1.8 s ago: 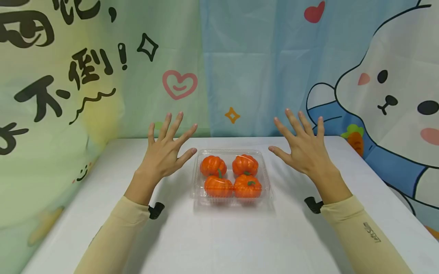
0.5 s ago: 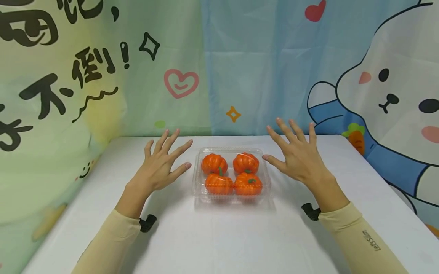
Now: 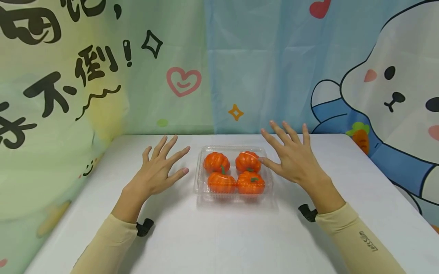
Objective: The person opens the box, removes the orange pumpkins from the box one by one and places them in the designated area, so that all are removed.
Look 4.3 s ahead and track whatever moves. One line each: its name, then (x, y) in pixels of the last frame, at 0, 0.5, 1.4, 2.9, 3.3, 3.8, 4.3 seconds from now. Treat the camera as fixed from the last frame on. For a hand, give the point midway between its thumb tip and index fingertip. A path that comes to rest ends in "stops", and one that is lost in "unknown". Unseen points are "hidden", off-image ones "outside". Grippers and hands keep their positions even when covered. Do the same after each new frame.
left hand: (195, 158) (197, 165) (200, 179) (199, 186) (198, 187) (198, 189) (198, 191)
right hand: (266, 145) (258, 148) (242, 156) (214, 176) (208, 184) (205, 189) (212, 192)

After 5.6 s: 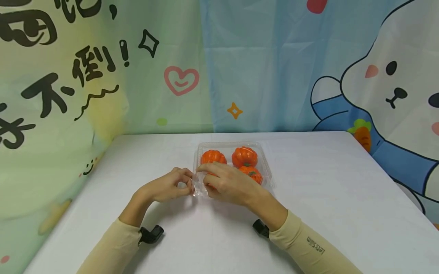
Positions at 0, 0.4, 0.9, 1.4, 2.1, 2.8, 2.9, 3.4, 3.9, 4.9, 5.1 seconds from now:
clear plastic clamshell box: (231, 170) (231, 169) (229, 167) (227, 166) (227, 164) stops
left hand: (196, 191) (195, 190) (194, 189) (193, 187) (195, 185) (195, 181) (195, 182) (190, 180) (191, 183) stops
right hand: (215, 183) (220, 182) (237, 177) (245, 175) (254, 173) (256, 172) (256, 172) (265, 162) (261, 144) (266, 129) (265, 130)

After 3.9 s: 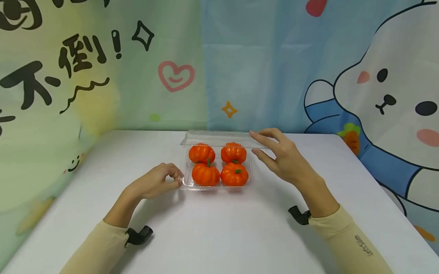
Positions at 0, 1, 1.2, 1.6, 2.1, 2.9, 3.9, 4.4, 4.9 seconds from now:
right hand: (257, 145) (261, 129) (261, 131) (257, 134) (252, 139) (251, 148) (250, 149) (244, 150) (237, 158)

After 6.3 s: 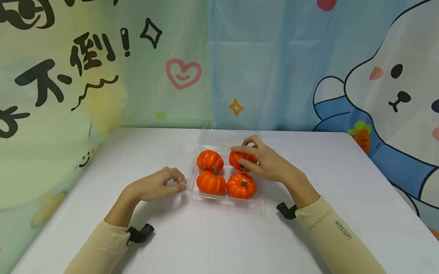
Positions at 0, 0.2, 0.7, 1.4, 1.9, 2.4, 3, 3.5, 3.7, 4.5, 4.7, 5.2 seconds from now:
small orange pumpkin: (242, 160) (244, 156) (246, 155) (259, 149) (273, 148) (289, 147) (305, 148) (314, 148) (317, 148) (328, 151) (330, 152) (331, 155)
right hand: (241, 157) (243, 156) (249, 157) (262, 151) (277, 149) (293, 146) (310, 147) (319, 147) (321, 146) (335, 147) (337, 148) (339, 152)

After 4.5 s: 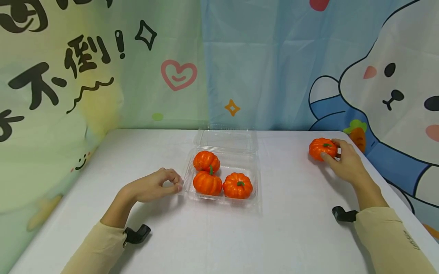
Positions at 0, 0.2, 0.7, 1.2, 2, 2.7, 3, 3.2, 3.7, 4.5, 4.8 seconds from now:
clear plastic clamshell box: (223, 167) (223, 167) (223, 167) (223, 167) (222, 167) (217, 168) (215, 168) (215, 168) (213, 168) stops
left hand: (186, 188) (186, 188) (187, 187) (187, 187) (184, 188) (177, 188) (175, 188) stops
right hand: (330, 146) (332, 147) (335, 151) (334, 149) (318, 140) (290, 142) (278, 144) (271, 145) (253, 155) (238, 176) (235, 179)

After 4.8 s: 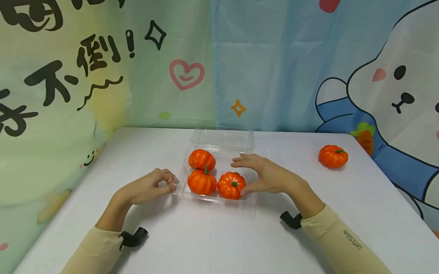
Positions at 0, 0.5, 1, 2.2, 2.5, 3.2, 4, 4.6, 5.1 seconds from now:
small orange pumpkin: (232, 185) (232, 184) (235, 183) (271, 151) (277, 149) (292, 150) (306, 153) (306, 154) (307, 156)
right hand: (241, 179) (238, 184) (237, 182) (268, 152) (277, 151) (293, 151) (306, 150) stops

